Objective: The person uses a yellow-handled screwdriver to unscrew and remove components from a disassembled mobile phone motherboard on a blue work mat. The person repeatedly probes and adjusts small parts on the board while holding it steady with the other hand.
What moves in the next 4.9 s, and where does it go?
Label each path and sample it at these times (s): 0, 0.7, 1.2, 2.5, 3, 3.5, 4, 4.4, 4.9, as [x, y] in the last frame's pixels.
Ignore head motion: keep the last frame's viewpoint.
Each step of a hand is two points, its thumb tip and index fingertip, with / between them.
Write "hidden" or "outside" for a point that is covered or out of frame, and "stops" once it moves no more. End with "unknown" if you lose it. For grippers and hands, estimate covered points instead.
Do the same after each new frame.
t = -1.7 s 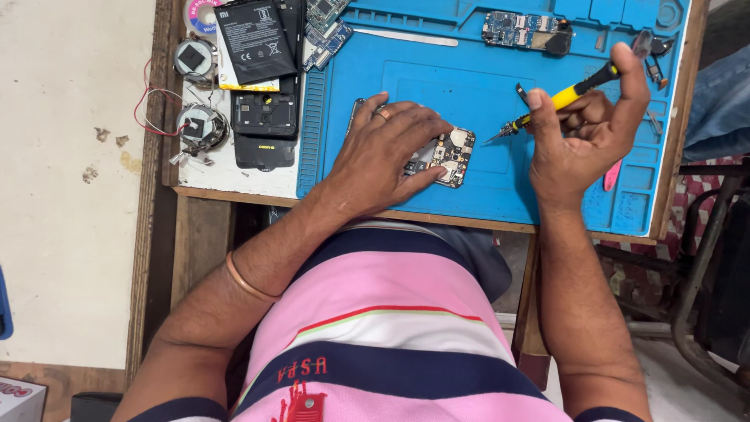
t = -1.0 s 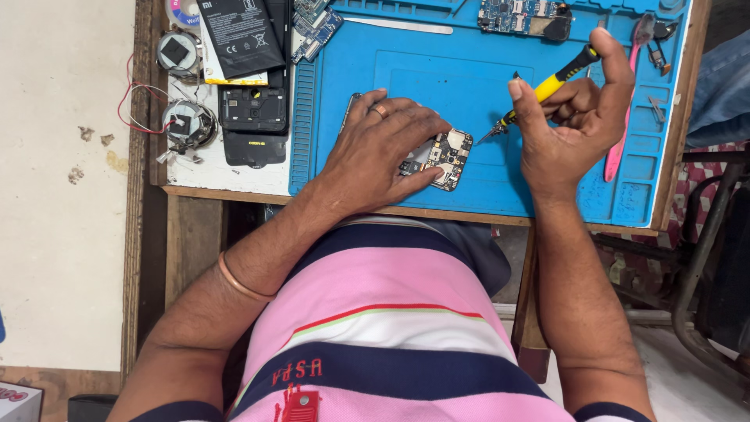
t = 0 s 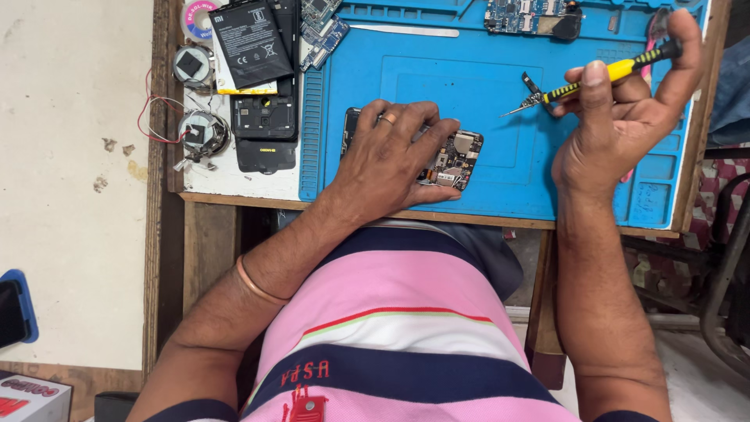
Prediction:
yellow and black screwdriver: [609, 73] [585, 87] [535, 86] [532, 84] [515, 97] [503, 88] [504, 92] [500, 95] [494, 101]
opened phone with exposed motherboard: [444, 157] [441, 155] [440, 155] [441, 161] [441, 154] [435, 155] [431, 153] [427, 154] [429, 160]
left hand: [455, 203]/[451, 126] [457, 196]/[448, 127] [458, 194]/[448, 127] [445, 151]/[440, 141] [452, 163]/[441, 150] [447, 162]/[436, 151] [447, 163]/[434, 149] [444, 158]/[434, 145] [442, 153]/[434, 132]
right hand: [589, 74]/[670, 33] [561, 89]/[650, 47] [506, 85]/[580, 42] [505, 81]/[572, 34] [488, 99]/[545, 50] [508, 90]/[543, 30] [510, 88]/[538, 46] [510, 86]/[536, 53] [506, 87]/[524, 51]

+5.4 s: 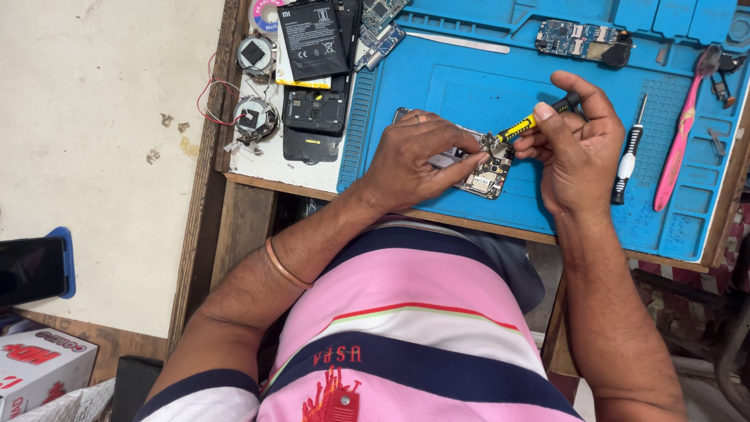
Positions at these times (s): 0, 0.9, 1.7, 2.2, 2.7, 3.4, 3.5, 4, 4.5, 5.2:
yellow and black screwdriver: [529, 122] [533, 122] [549, 115] [559, 115] [593, 121] [591, 124] [591, 124] [562, 152] [577, 131] [602, 131]
opened phone with exposed motherboard: [466, 162] [464, 159] [462, 158] [471, 165] [470, 162] [470, 162] [470, 162] [470, 162] [470, 162] [473, 182]
left hand: [483, 163]/[476, 152] [483, 167]/[480, 146] [481, 163]/[482, 144] [472, 147]/[477, 139] [460, 129]/[473, 128] [462, 132]/[473, 132] [462, 133]/[473, 131] [461, 145]/[466, 142] [475, 126]/[477, 127] [479, 198]/[482, 150]
right hand: [541, 109]/[555, 78] [546, 111]/[557, 75] [561, 110]/[586, 70] [568, 114]/[600, 80] [605, 123]/[659, 92] [600, 129]/[654, 98] [598, 132]/[653, 101] [561, 161]/[623, 127] [554, 138]/[655, 96] [579, 147]/[674, 110]

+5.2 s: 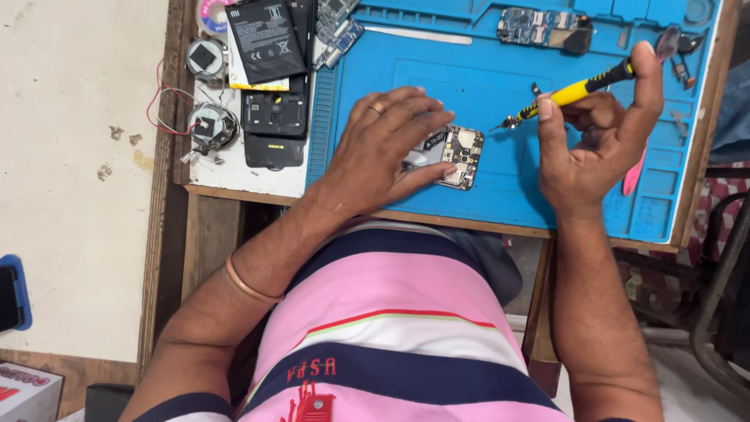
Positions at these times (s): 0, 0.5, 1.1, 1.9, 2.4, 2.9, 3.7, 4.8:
yellow and black screwdriver: [568, 94] [556, 97] [547, 96] [540, 102] [532, 103] [529, 104] [526, 97] [519, 110]
left hand: [448, 172]/[447, 121] [444, 180]/[437, 131] [444, 174]/[435, 130] [444, 177]/[434, 132] [444, 177]/[434, 132] [444, 178]/[434, 132] [446, 172]/[441, 156] [439, 158]/[442, 135]
right hand: [546, 112]/[639, 65] [539, 114]/[619, 66] [533, 107]/[607, 63] [524, 106]/[594, 69] [514, 109]/[579, 71] [511, 109]/[575, 73] [507, 103]/[576, 56] [494, 114]/[554, 82]

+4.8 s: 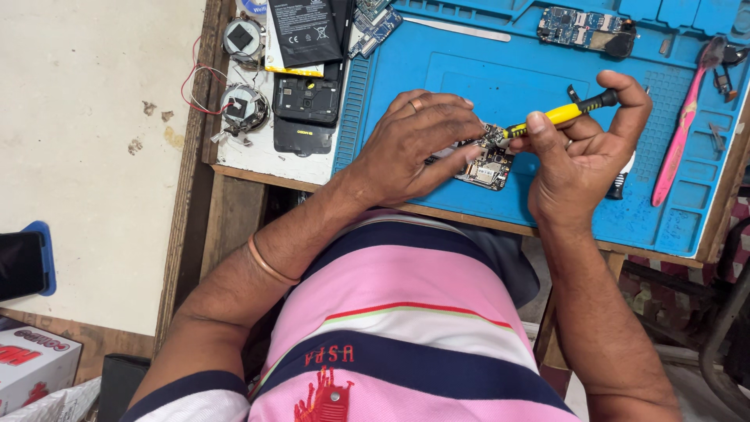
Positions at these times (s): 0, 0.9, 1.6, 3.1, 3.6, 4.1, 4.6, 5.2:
yellow and black screwdriver: [559, 115] [558, 108] [562, 120] [543, 134] [543, 127] stops
opened phone with exposed motherboard: [476, 162] [475, 163] [472, 161] [466, 159] [459, 151] stops
right hand: [533, 118]/[598, 88] [558, 116]/[626, 63] [555, 126]/[607, 92] [532, 139]/[591, 109] [534, 129]/[586, 99] [536, 128]/[584, 100] [536, 128]/[584, 93] [538, 127]/[584, 91]

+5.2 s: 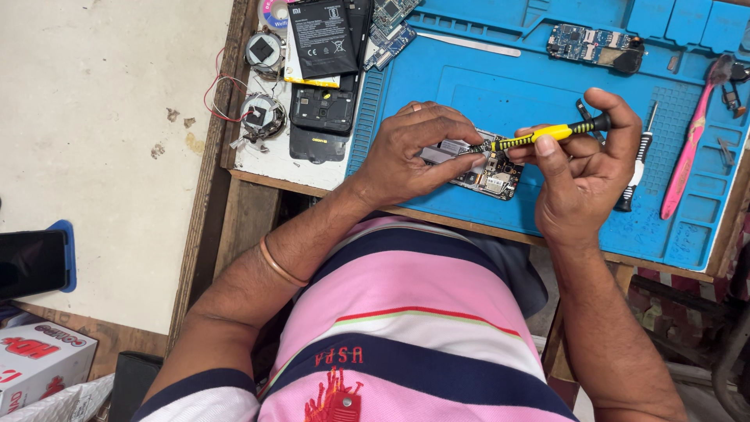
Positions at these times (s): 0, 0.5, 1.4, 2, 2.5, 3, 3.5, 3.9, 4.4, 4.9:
left hand: [479, 164]/[476, 143] [479, 168]/[477, 144] [479, 168]/[478, 146] [477, 166]/[479, 145] [472, 155]/[475, 147] [472, 152]/[481, 144] [474, 164]/[475, 147] [466, 154]/[469, 142] [466, 152]/[475, 141] [471, 152]/[480, 140]

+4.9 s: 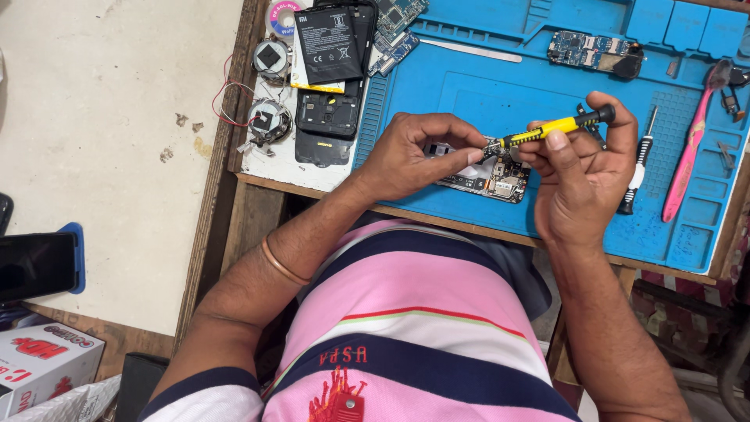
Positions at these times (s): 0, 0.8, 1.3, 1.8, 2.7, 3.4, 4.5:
yellow and black screwdriver: [551, 129] [597, 120] [600, 142] [588, 150] [581, 153] [602, 128] [597, 128]
left hand: [473, 156]/[482, 144] [448, 121]/[451, 103] [464, 151]/[459, 132] [466, 155]/[460, 140] [467, 154]/[460, 144] [470, 152]/[463, 142] [480, 167]/[474, 150]
right hand: [555, 134]/[592, 104] [602, 129]/[644, 97] [598, 153]/[666, 124] [584, 158]/[654, 136] [573, 161]/[641, 144] [601, 141]/[666, 112] [584, 129]/[647, 103]

